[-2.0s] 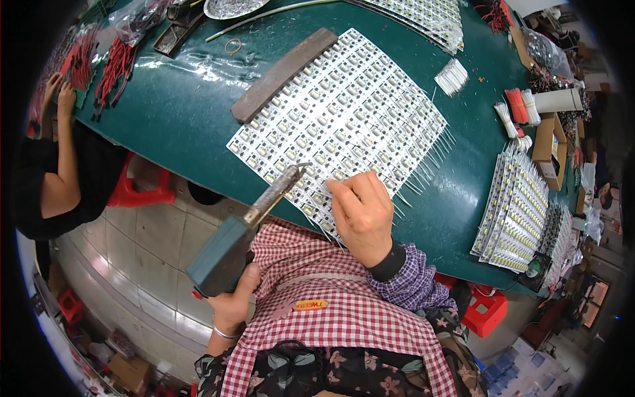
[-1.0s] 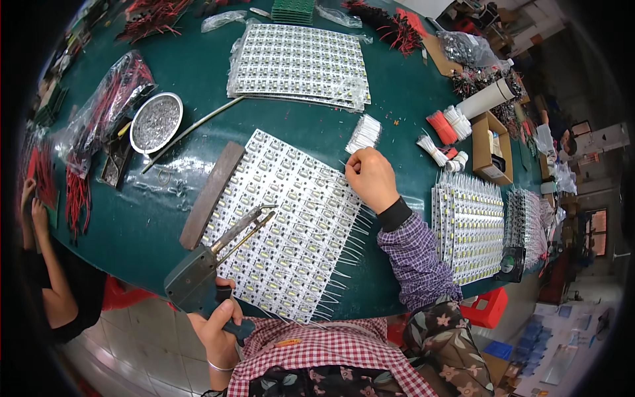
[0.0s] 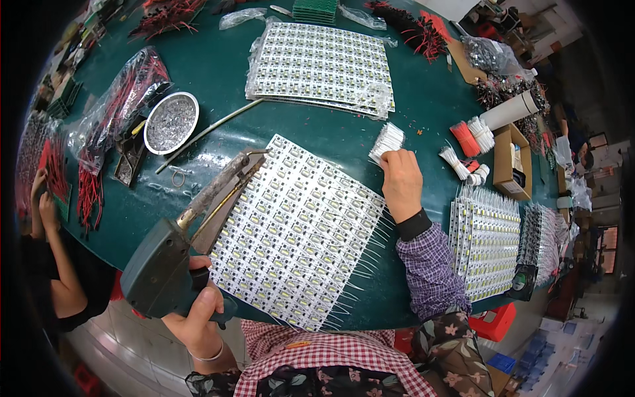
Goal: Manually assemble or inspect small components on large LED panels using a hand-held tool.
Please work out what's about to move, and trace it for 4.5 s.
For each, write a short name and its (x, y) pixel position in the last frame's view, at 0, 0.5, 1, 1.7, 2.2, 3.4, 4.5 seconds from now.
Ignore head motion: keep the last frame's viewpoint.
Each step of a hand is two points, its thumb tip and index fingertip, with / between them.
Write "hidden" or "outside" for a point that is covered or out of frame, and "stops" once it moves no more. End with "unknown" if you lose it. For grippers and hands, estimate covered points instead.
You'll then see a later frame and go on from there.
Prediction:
dark green soldering gun: (167, 260) (232, 232) (264, 222) (273, 219) (265, 224) (196, 213) (260, 217)
small bunch of short white wires: (385, 156) (331, 167) (325, 171) (325, 170) (324, 170) (325, 170) hidden
left hand: (208, 289)/(177, 249) (260, 262)/(237, 230) (284, 249)/(271, 231) (289, 238)/(281, 232) (284, 246)/(280, 237) (224, 232)/(200, 204) (280, 238)/(269, 230)
right hand: (384, 162)/(385, 160) (343, 176)/(338, 168) (341, 180)/(333, 169) stops

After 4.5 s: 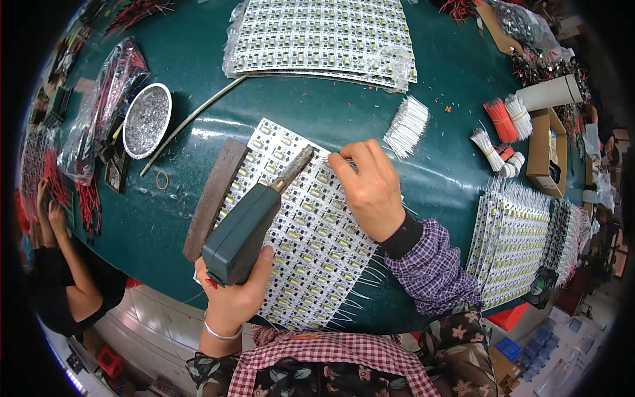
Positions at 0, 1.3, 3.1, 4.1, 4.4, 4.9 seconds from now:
dark green soldering gun: (246, 226) (254, 223) (136, 216) (247, 233) (253, 231) (247, 233)
left hand: (270, 250)/(258, 241) (272, 251)/(263, 239) (175, 233)/(148, 206) (268, 255)/(257, 246) stops

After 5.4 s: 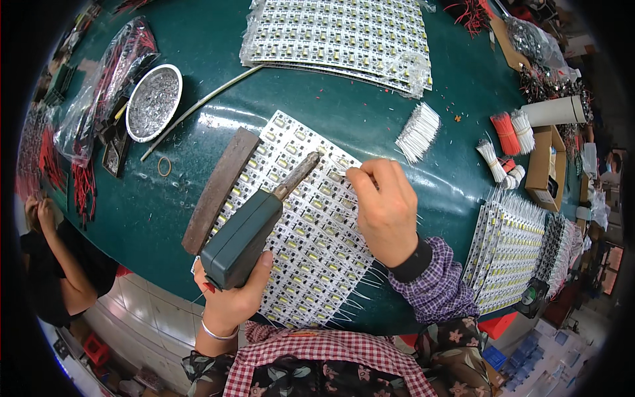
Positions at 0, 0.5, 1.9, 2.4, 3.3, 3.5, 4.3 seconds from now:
dark green soldering gun: (246, 231) (247, 235) (244, 241) (251, 241) (242, 245) (240, 249) (246, 250)
small bunch of short white wires: (343, 174) (329, 175) (328, 177) (326, 179) (327, 179) (322, 185) (322, 184)
left hand: (269, 256)/(255, 241) (269, 262)/(259, 247) (264, 263)/(254, 249) (268, 264)/(261, 254) (261, 271)/(246, 248) (260, 269)/(249, 254) (263, 276)/(260, 269)
right hand: (361, 190)/(353, 173) (350, 183)/(341, 171) (344, 192)/(338, 177) (341, 196)/(335, 182) (342, 196)/(337, 182) (342, 199)/(334, 184) (343, 194)/(333, 185)

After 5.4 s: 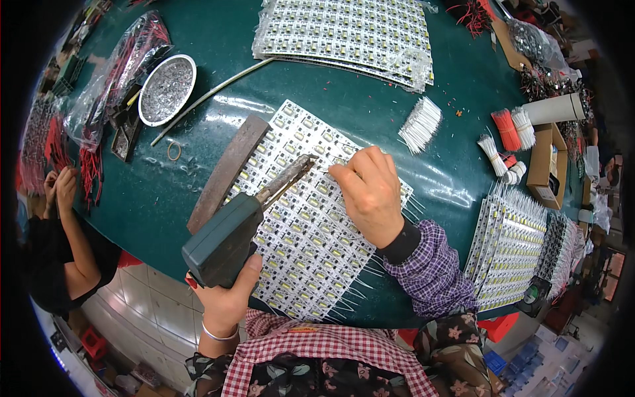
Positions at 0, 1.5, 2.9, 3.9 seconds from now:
dark green soldering gun: (229, 233) (249, 236) (246, 246) (245, 246)
left hand: (256, 257)/(238, 236) (266, 259)/(256, 245) (263, 268)/(255, 262) (264, 269)/(254, 257)

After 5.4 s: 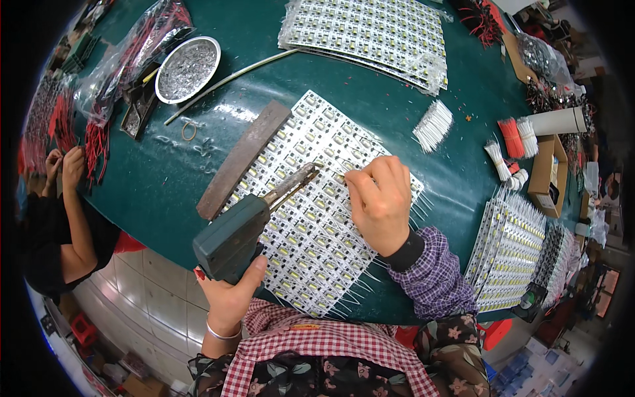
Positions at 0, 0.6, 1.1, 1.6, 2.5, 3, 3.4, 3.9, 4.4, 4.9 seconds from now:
dark green soldering gun: (237, 231) (242, 232) (250, 235) (249, 236) (255, 232) (255, 231) (194, 219) (237, 222) (257, 232) (238, 231)
small bunch of short white wires: (343, 176) (334, 179) (329, 178) (329, 180) (335, 175) stops
left hand: (261, 259)/(244, 233) (264, 260)/(249, 238) (269, 260)/(260, 246) (268, 262)/(258, 249) (273, 256)/(264, 242) (274, 257)/(265, 247) (218, 234)/(195, 212) (251, 250)/(230, 218) (274, 259)/(269, 251) (258, 257)/(241, 234)
right hand: (355, 183)/(353, 178) (347, 190)/(343, 181) (340, 185)/(337, 180) (340, 187)/(339, 184) (353, 189)/(343, 175) stops

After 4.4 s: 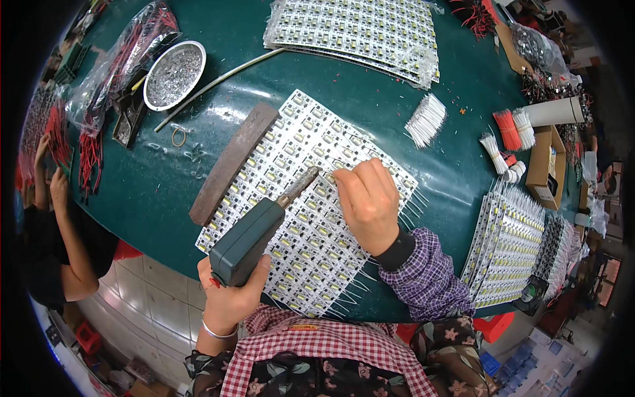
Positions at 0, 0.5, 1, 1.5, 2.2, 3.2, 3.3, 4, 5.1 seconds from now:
dark green soldering gun: (250, 235) (232, 235) (210, 227) (213, 225) (219, 221) (221, 220) (219, 220) (218, 214) (216, 214)
left hand: (268, 262)/(263, 254) (252, 260)/(235, 238) (239, 251)/(219, 219) (241, 246)/(226, 221) (245, 240)/(238, 225) (247, 241)/(240, 225) (246, 241)/(239, 226) (248, 241)/(232, 212) (242, 234)/(222, 205)
right hand: (345, 185)/(341, 174) (344, 185)/(340, 176) (342, 182)/(340, 176) (341, 167)/(343, 166) (343, 163)/(346, 163) (355, 182)/(349, 178) (351, 185)/(344, 181) (399, 161)/(401, 159) (415, 136)/(421, 139)

